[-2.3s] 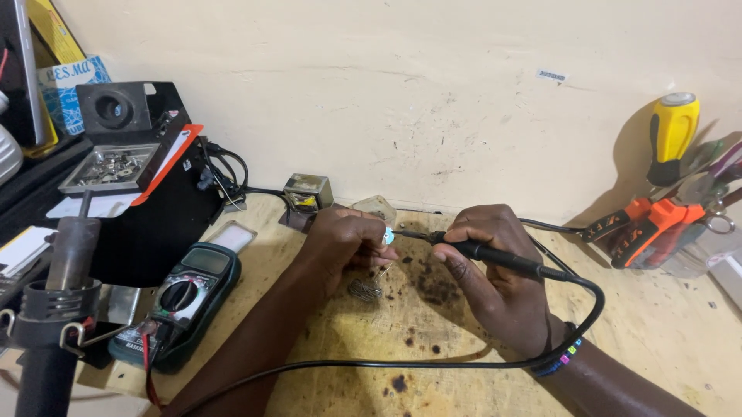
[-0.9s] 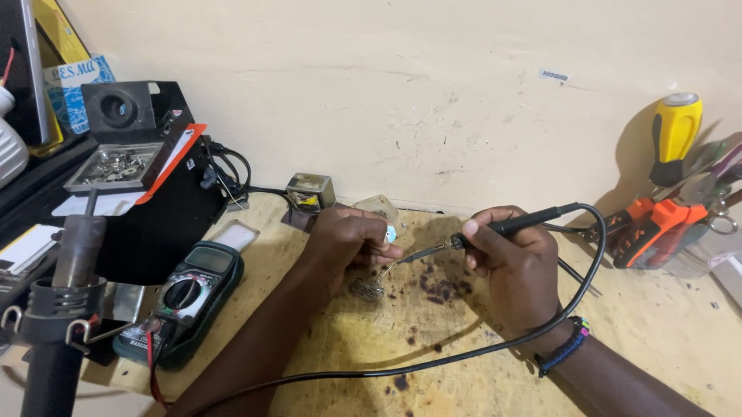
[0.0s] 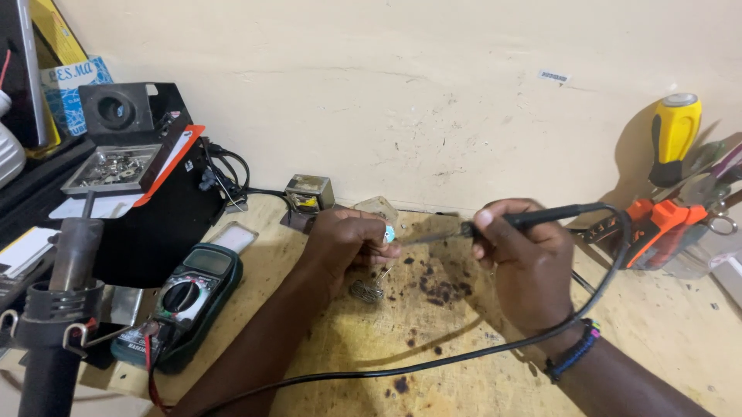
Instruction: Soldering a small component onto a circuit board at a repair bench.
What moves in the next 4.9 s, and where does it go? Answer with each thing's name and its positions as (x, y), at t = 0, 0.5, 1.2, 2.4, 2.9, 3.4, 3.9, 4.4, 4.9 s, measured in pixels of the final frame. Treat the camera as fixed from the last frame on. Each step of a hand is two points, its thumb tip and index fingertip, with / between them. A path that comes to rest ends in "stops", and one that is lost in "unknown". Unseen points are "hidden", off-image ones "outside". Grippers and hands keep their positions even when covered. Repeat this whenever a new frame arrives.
black soldering iron: (499, 225) (494, 232) (487, 237) (536, 206) (527, 202) (528, 204) (521, 204) (526, 202) (531, 200)
small round green circuit board: (388, 234) (390, 235) (390, 236) (415, 224) (461, 230) (465, 231) (459, 227) (463, 227) (466, 230)
left hand: (382, 240)/(384, 239) (388, 241)/(388, 238) (385, 238)/(390, 237) (410, 236)/(415, 219) (468, 237)/(467, 221) (469, 237)/(470, 217) (449, 222)/(462, 208) (456, 230)/(462, 212) (462, 230)/(469, 213)
right hand: (483, 219)/(487, 219) (455, 233)/(464, 225) (445, 235)/(453, 227) (505, 196)/(516, 194) (474, 228)/(494, 180) (475, 230)/(496, 185) (475, 230)/(485, 188) (475, 229)/(492, 183) (472, 232)/(497, 178)

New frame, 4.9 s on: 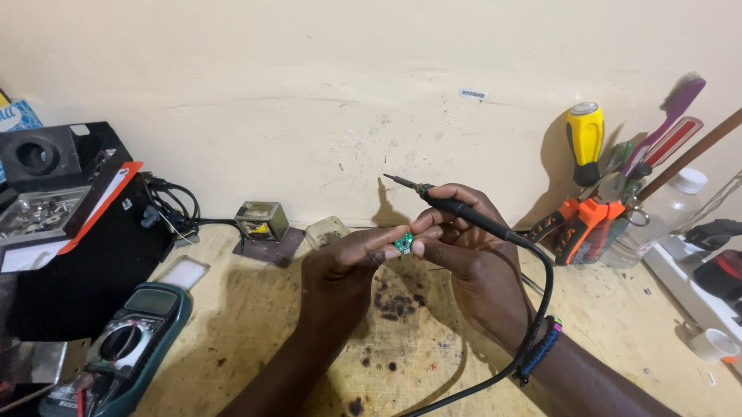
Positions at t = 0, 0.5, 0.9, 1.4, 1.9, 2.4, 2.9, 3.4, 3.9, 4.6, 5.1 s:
black soldering iron: (461, 210) (461, 211) (460, 211) (442, 220) stops
left hand: (400, 244)/(404, 227) (392, 250)/(399, 233) (388, 246)/(398, 225) (387, 243)/(390, 217) (393, 249)/(400, 236) (392, 250)/(402, 236) stops
right hand: (410, 245)/(430, 190) (414, 249)/(430, 196) (413, 248)/(429, 197) (400, 257)/(410, 205) (398, 264)/(420, 197) (395, 271)/(417, 199) (397, 270)/(418, 199) (397, 272)/(419, 200) stops

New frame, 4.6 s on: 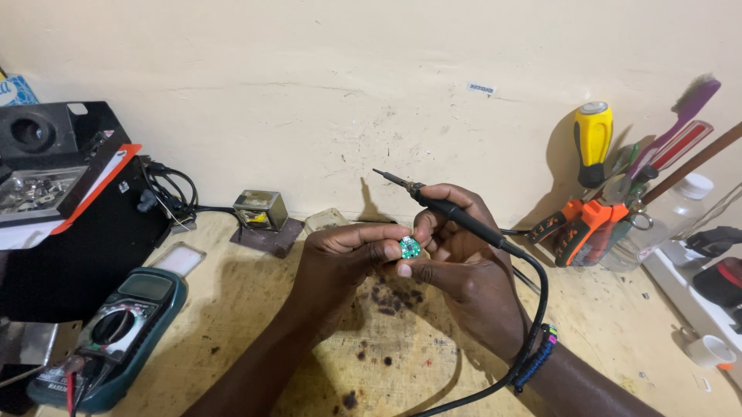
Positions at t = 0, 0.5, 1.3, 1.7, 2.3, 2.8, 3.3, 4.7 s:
black soldering iron: (448, 210) (448, 210) (449, 209) (449, 209) (453, 210) (392, 192) (298, 177) (384, 201)
small round green circuit board: (409, 248) (410, 248) (411, 248) (410, 248) (393, 271) (379, 288) stops
left hand: (400, 247)/(407, 231) (401, 247)/(409, 232) (398, 246)/(404, 233) (400, 246)/(407, 232) (405, 273)/(410, 262) (238, 216)/(243, 213) (233, 219)/(238, 221) (240, 226)/(238, 222)
right hand: (398, 269)/(423, 194) (400, 271)/(424, 195) (401, 268)/(426, 194) (399, 267)/(425, 194) (418, 234)/(430, 187) (386, 177)/(378, 186) (260, 183)/(264, 193) (388, 186)/(387, 203)

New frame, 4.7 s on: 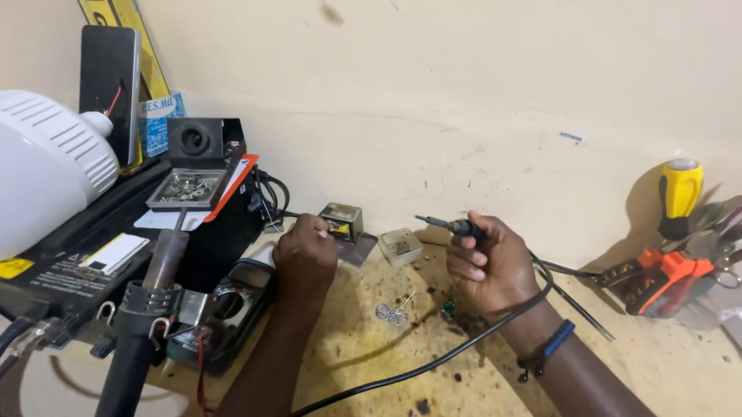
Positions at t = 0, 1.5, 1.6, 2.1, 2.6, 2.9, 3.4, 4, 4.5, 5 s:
black soldering iron: (466, 229) (488, 201) (502, 208) (512, 220) (480, 223) (459, 232) (452, 236) (529, 235) (552, 236) (555, 243)
small round green circuit board: (448, 309) (448, 309) (448, 309) (448, 309) (448, 309) (448, 309) (448, 309) (448, 309) (450, 308) (448, 291)
left hand: (323, 235)/(323, 231) (321, 231)/(323, 231) (328, 226)/(328, 226) (361, 231)/(362, 234) (401, 261)/(395, 222) (400, 265)/(397, 226) (410, 257)/(395, 226) (419, 257)/(390, 229) (445, 316)/(449, 301) (455, 292)/(454, 300)
right hand: (471, 215)/(469, 231) (498, 191)/(490, 194) (512, 198)/(496, 207) (521, 207)/(510, 216) (457, 219)/(461, 215) (441, 229)/(443, 220) (432, 234)/(436, 225) (538, 227)/(530, 232) (538, 236)/(537, 225) (540, 243)/(540, 234)

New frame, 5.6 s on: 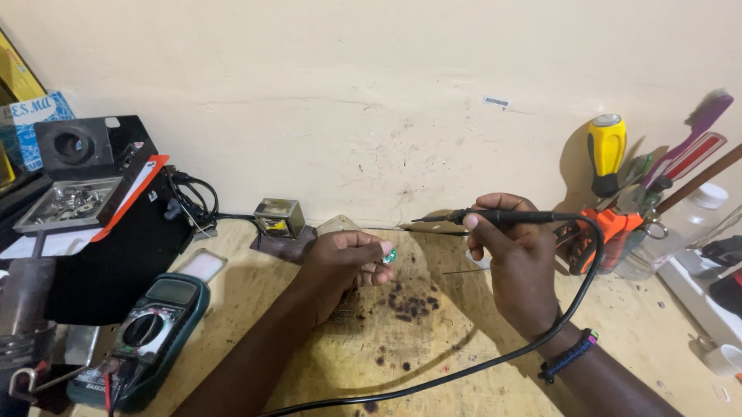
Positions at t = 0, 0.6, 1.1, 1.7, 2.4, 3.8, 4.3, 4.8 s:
black soldering iron: (493, 217) (496, 222) (480, 252) (476, 254) (474, 254) (472, 254) (470, 257) (476, 255)
right hand: (469, 218)/(478, 204) (469, 221)/(489, 214) (447, 250)/(463, 249) (441, 253)/(454, 254) (441, 252)/(451, 252) (438, 254)/(450, 255) (437, 256)/(447, 258) (443, 251)/(456, 253)

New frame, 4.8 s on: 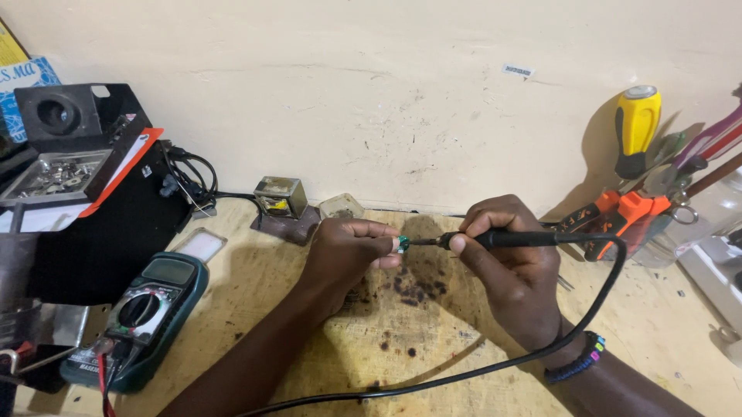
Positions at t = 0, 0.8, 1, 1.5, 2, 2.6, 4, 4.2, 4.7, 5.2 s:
black soldering iron: (493, 240) (488, 245) (487, 245) (482, 252) (497, 241) (508, 227) (493, 240) (493, 241) (492, 243) (490, 247)
right hand: (456, 235)/(470, 238) (450, 242)/(462, 243) (449, 241)/(461, 244) (443, 248)/(453, 253) (455, 237)/(469, 241) (475, 223)/(491, 225) (455, 241)/(467, 244) (455, 241)/(467, 245) (454, 244)/(465, 246) (453, 247)/(463, 248)

